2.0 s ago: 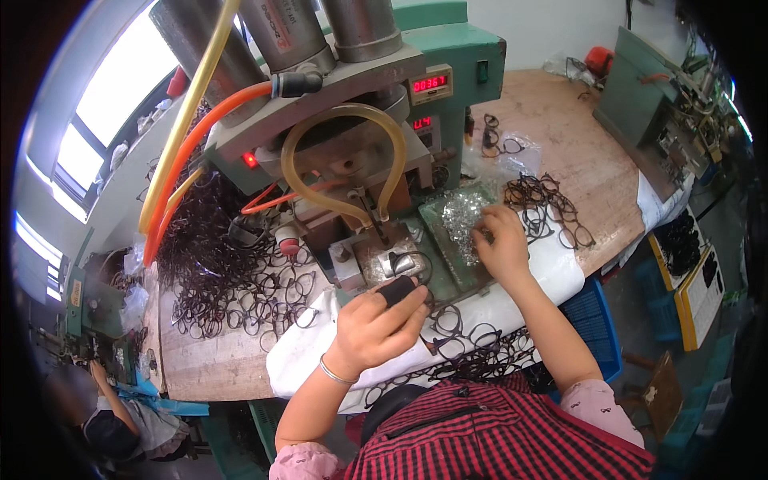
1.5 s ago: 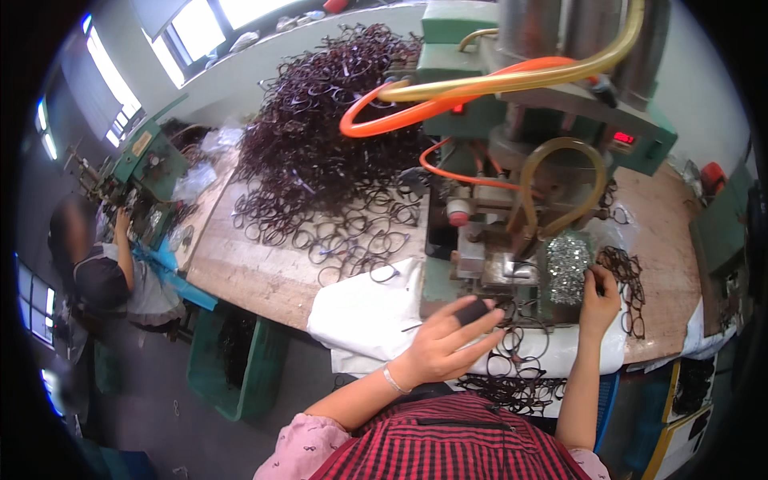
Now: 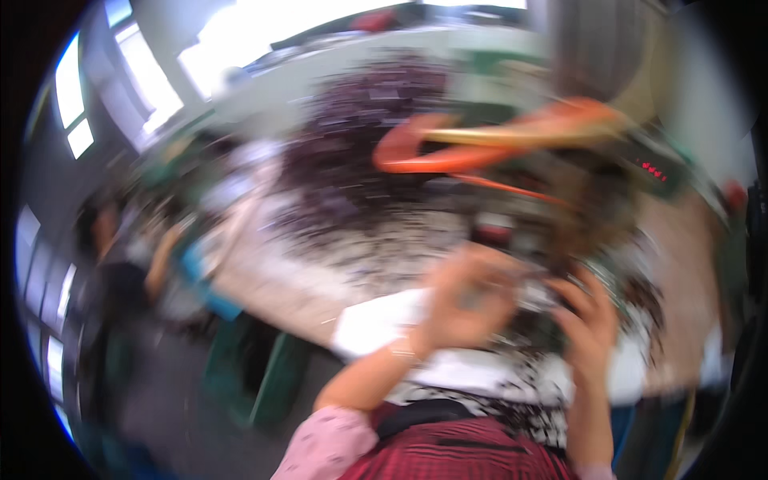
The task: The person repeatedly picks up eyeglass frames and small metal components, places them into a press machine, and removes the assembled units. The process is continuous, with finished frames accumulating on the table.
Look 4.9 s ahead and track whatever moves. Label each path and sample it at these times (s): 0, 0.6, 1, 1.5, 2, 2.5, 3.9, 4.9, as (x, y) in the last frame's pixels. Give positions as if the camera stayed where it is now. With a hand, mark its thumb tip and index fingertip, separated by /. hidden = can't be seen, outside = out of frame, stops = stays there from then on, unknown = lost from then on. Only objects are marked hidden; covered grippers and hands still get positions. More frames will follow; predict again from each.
dark eyeglass frame: (528, 292) (539, 307) (539, 309) (533, 312) (533, 312) hidden hidden hidden
dark eyeglass frame: hidden hidden hidden hidden (343, 247) (391, 215) (527, 316) hidden
dark eyeglass frame: hidden hidden hidden hidden hidden hidden (353, 250) (452, 227)
left hand: (499, 297)/(501, 287) (529, 349)/(527, 340) (522, 354)/(523, 342) (352, 244)/(351, 242) (358, 240)/(355, 243) (433, 239)/(420, 228) (348, 248)/(349, 244) (446, 254)/(435, 243)
right hand: (557, 311)/(569, 272) (591, 274)/(595, 267) (597, 271)/(596, 266) (584, 284)/(585, 276) (567, 301)/(566, 292) (527, 273)/(536, 249) (573, 278)/(576, 272) (530, 273)/(546, 252)

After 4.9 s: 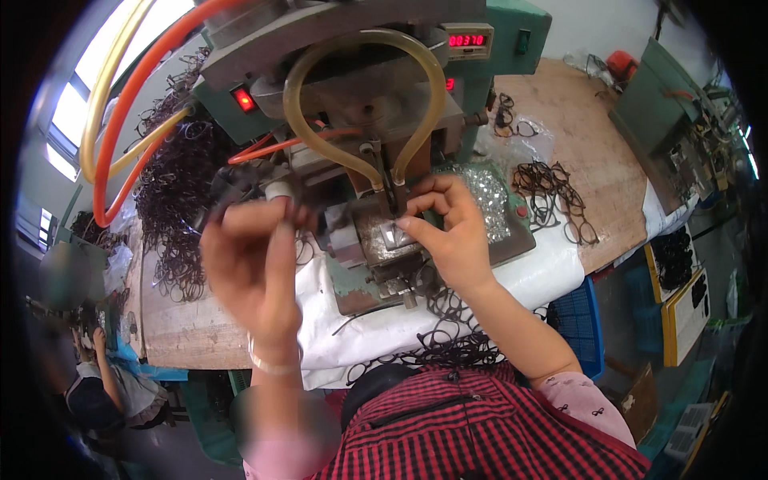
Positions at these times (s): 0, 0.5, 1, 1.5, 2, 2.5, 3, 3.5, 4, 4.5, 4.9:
dark eyeglass frame: (262, 216) (328, 283) (423, 264) (414, 271) (414, 271) (414, 271) hidden hidden hidden hidden hidden
dark eyeglass frame: hidden hidden hidden hidden (244, 280) (200, 254) (326, 410) (302, 194) (378, 268) (426, 277) (418, 263)
left hand: (273, 246)/(251, 240) (319, 296)/(307, 292) (418, 295)/(420, 298) (268, 296)/(254, 292) (261, 275)/(256, 271) (216, 270)/(216, 268) (279, 295)/(266, 279) (266, 198)/(251, 190) (324, 290)/(318, 279) (417, 288)/(412, 294) (339, 329)/(334, 318)
right hand: (405, 221)/(419, 192) (451, 240)/(453, 208) (486, 210)/(487, 206) (498, 204)/(500, 197) (511, 211)/(509, 207) (406, 226)/(415, 187) (393, 223)/(406, 191) (397, 223)/(408, 193) (423, 249)/(424, 211) (482, 205)/(486, 200) (488, 211)/(490, 205)

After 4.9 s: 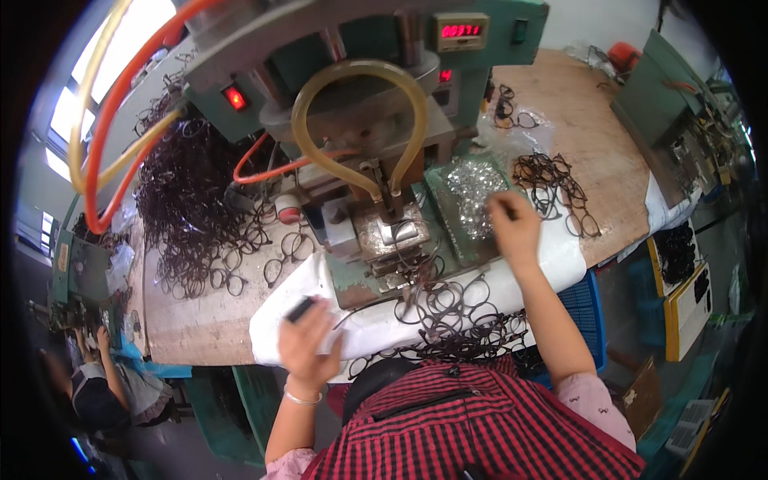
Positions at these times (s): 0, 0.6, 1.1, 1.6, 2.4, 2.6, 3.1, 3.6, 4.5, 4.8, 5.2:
dark eyeglass frame: (426, 306) (409, 298) (417, 301) (429, 305) (418, 257) (418, 257) (418, 257) hidden hidden hidden hidden
dark eyeglass frame: hidden hidden hidden hidden hidden (264, 228) (267, 257) (230, 261) (411, 260) stops
left hand: (338, 323)/(332, 313) (417, 306)/(418, 295) (420, 305)/(429, 278) (414, 315)/(442, 301) (304, 271)/(297, 256) (283, 222)/(270, 218) (268, 244)/(268, 254) (263, 234)/(256, 230) (408, 259)/(437, 271) (419, 354)/(404, 316) (304, 269)/(306, 264)
right hand: (488, 203)/(489, 196) (484, 223)/(482, 214) (406, 214)/(415, 174) (468, 210)/(471, 194) (486, 208)/(491, 197) (472, 197)/(477, 192) (483, 223)/(484, 214) (397, 216)/(407, 188) (481, 206)/(484, 198) (492, 205)/(493, 199) (521, 226)/(521, 215)

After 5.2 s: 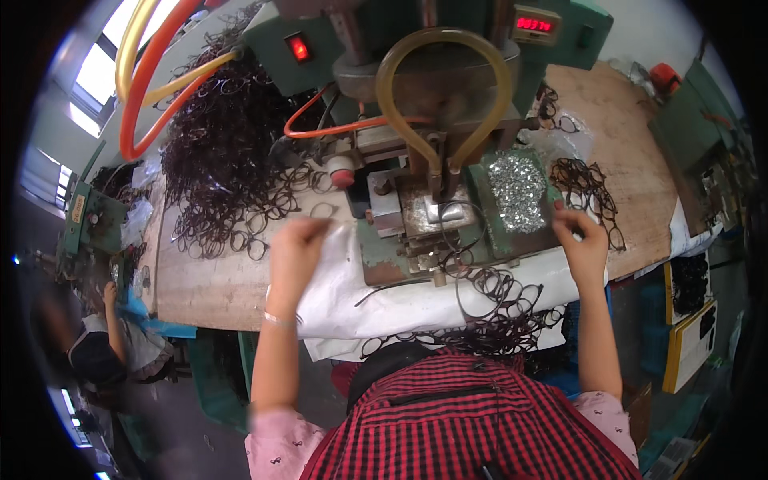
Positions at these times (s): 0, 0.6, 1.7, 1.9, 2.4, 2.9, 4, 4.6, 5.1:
dark eyeglass frame: (317, 218) (293, 243) (468, 243) (456, 244) (456, 244) (456, 244) hidden hidden hidden
dark eyeglass frame: hidden hidden hidden (237, 250) (278, 237) (291, 218) (462, 247) (453, 243) (453, 243)
dark eyeglass frame: hidden hidden hidden hidden hidden hidden (239, 250) (268, 232) (292, 225)
left hand: (331, 242)/(334, 237) (267, 226)/(274, 217) (457, 252)/(474, 266) (331, 263)/(331, 256) (282, 236)/(281, 234) (280, 211)/(282, 209) (450, 285)/(460, 276) (280, 243)/(280, 236) (297, 228)/(295, 229)
right hand: (553, 225)/(554, 215) (450, 196)/(463, 154) (525, 194)/(528, 191) (530, 200)/(532, 193) (533, 220)/(535, 212) (451, 198)/(464, 168) (533, 191)/(532, 181) (523, 217)/(525, 209) (453, 198)/(467, 165)

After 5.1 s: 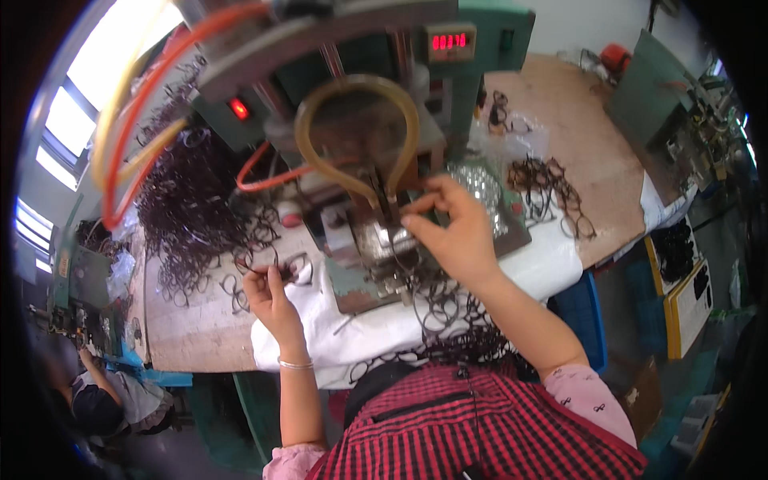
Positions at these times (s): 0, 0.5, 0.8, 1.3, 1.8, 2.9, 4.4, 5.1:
dark eyeglass frame: (266, 264) (264, 241) (417, 271) (259, 211) (409, 267) hidden hidden hidden
left hand: (272, 266)/(270, 267) (284, 248)/(270, 241) (406, 296)/(409, 301) (272, 221)/(267, 212) (421, 290)/(422, 293) unknown
right hand: (409, 221)/(420, 188) (415, 234)/(418, 191) (476, 219)/(478, 208) (391, 227)/(397, 218) (483, 214)/(490, 207) (496, 207)/(493, 198) (397, 222)/(407, 197) (508, 247)/(514, 230)

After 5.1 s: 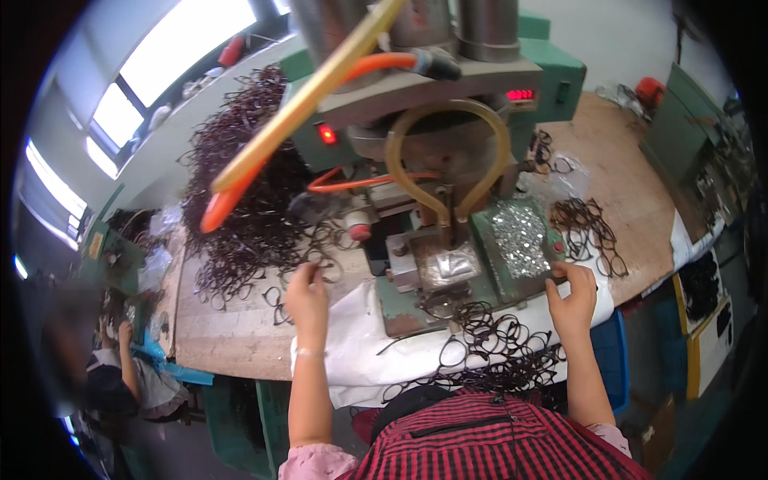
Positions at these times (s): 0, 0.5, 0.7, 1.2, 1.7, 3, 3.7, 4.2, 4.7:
dark eyeglass frame: (314, 271) (470, 293) (469, 288) (469, 292) (469, 292) hidden hidden hidden hidden
dark eyeglass frame: hidden (304, 304) (304, 304) (312, 288) (316, 279) (467, 292) (464, 291) (464, 291) hidden
dark eyeglass frame: hidden hidden hidden hidden hidden hidden hidden (294, 267) (310, 273)
left hand: (323, 274)/(320, 272) (472, 317)/(460, 323) (476, 316)/(462, 323) (313, 309)/(310, 300) (316, 288)/(318, 283) (465, 318)/(475, 317) (325, 269)/(315, 270) (306, 254)/(305, 258) (297, 266)/(345, 248)
right hand: (548, 281)/(555, 265) (526, 244)/(529, 238) (528, 240)/(528, 234) (531, 241)/(531, 235) (533, 265)/(533, 257) (519, 249)/(528, 245) (514, 237)/(515, 231) (508, 259)/(508, 251) (455, 253)/(467, 216)

